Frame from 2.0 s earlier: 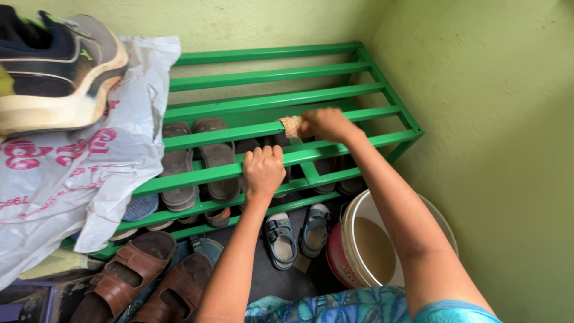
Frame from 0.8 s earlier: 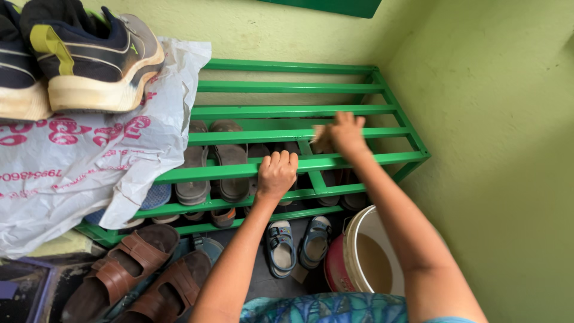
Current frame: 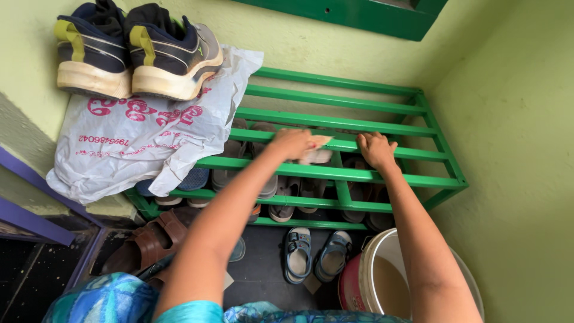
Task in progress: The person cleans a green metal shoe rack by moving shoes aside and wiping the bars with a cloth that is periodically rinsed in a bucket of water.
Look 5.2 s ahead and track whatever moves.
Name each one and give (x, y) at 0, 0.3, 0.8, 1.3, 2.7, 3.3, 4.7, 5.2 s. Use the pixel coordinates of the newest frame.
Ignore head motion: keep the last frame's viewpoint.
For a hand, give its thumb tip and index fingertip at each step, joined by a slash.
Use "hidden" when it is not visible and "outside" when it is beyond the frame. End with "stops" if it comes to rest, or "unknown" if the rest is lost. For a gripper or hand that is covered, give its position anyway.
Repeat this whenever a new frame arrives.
small beige checked cloth: (317, 149) (256, 137) (311, 140) (333, 146) (366, 151) (399, 154) (374, 98) (332, 135)
left hand: (315, 144)/(307, 138) (267, 123)/(249, 134) (307, 146)/(312, 128) (331, 149)/(330, 138) (406, 163)/(409, 151) (386, 155)/(400, 147) (364, 93)/(364, 83) (341, 123)/(335, 123)
right hand: (360, 137)/(360, 138) (360, 134)/(359, 140) (362, 135)/(362, 140) (362, 136)/(362, 142) (407, 152)/(415, 151) (417, 150)/(421, 147) (428, 155)/(428, 151) (419, 150)/(419, 144)

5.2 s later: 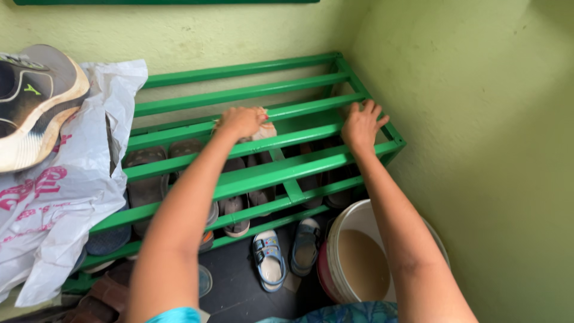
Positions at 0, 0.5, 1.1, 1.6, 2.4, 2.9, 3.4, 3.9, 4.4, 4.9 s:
small beige checked cloth: (260, 129) (302, 112) (291, 114) (322, 123) (280, 133) (279, 121) (304, 122) (278, 116) (256, 94) (258, 102)
left hand: (265, 114)/(260, 115) (312, 116)/(303, 109) (319, 120)/(318, 107) (337, 101)/(330, 104) (304, 104)/(294, 126) (318, 124)/(302, 95) (309, 123)/(302, 114) (294, 101)/(287, 108) (263, 99)/(263, 87) (256, 94)/(252, 95)
right hand: (355, 117)/(354, 111) (343, 113)/(343, 110) (337, 104)/(351, 91) (345, 100)/(353, 96) (342, 102)/(348, 101) (343, 102)/(351, 99) (344, 99)/(352, 99) (343, 101)/(350, 98) (343, 104)/(350, 99) (341, 106)/(350, 99)

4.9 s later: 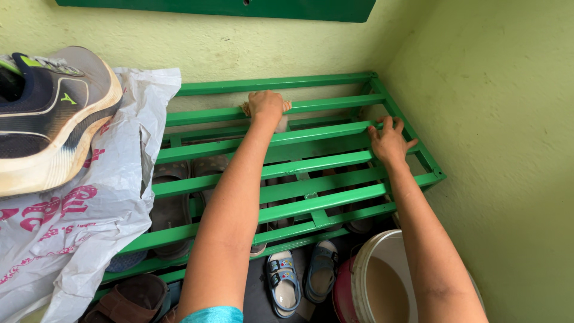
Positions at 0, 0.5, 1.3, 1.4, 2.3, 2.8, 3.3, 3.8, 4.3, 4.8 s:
small beige checked cloth: (281, 115) (236, 113) (302, 111) (269, 119) (283, 122) (242, 129) (222, 126) (200, 123) (224, 117) (240, 114)
left hand: (280, 107)/(275, 107) (263, 110)/(264, 106) (300, 108)/(294, 103) (279, 103)/(269, 106) (294, 105)/(287, 103) (262, 99)/(250, 108) (300, 114)/(309, 96) (230, 112)/(223, 110) (271, 110)/(271, 104) (264, 113)/(266, 108)
right hand: (371, 127)/(380, 120) (371, 134)/(380, 121) (375, 136)/(382, 122) (375, 137)/(384, 123) (305, 102)/(310, 95) (322, 94)/(329, 96) (319, 95)/(326, 97) (319, 97)/(326, 98) (318, 98)/(324, 98) (322, 95)/(325, 93)

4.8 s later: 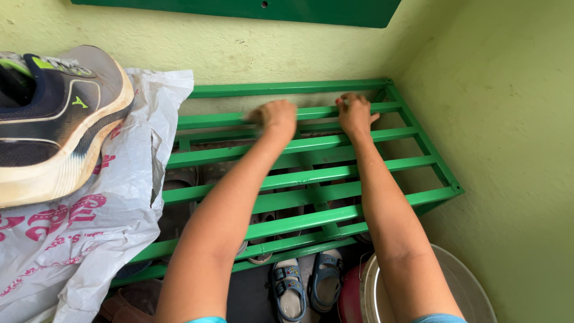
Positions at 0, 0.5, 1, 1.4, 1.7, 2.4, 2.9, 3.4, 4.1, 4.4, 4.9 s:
small beige checked cloth: (256, 118) (293, 121) (358, 108) (343, 115) (368, 104) (378, 101) (352, 110) (266, 90) (282, 87) (344, 81) (281, 82)
left hand: (279, 117)/(281, 112) (287, 99)/(290, 90) (266, 121)/(274, 109) (269, 121)/(274, 111) (268, 122)/(274, 110) (268, 122)/(272, 113) (219, 83)/(220, 79) (230, 89)/(224, 79) (241, 95)/(241, 92) (240, 94)/(240, 93) (250, 97)/(267, 90)
right hand: (339, 102)/(342, 100) (302, 119)/(300, 110) (368, 110)/(375, 97) (355, 115)/(352, 103) (367, 110)/(377, 98) (371, 106)/(376, 98) (353, 107)/(356, 104) (278, 75)/(279, 73) (293, 88)/(290, 84) (349, 80)/(354, 86) (294, 88)/(291, 80)

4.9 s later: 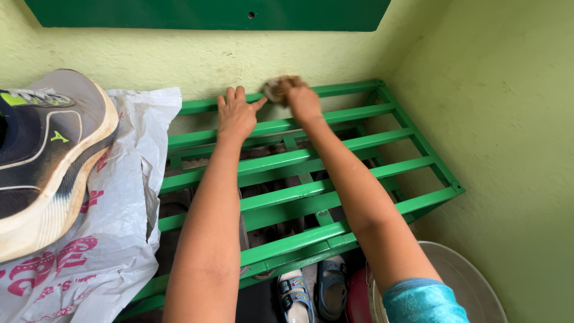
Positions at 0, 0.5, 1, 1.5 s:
small beige checked cloth: (276, 90) (296, 87) (347, 96) (397, 104)
left hand: (247, 108)/(264, 99) (249, 106)/(262, 99) (245, 106)/(252, 99) (246, 109)/(251, 103)
right hand: (291, 95)/(287, 86) (301, 97)/(293, 91) (396, 86)/(398, 86) (402, 101)/(398, 101)

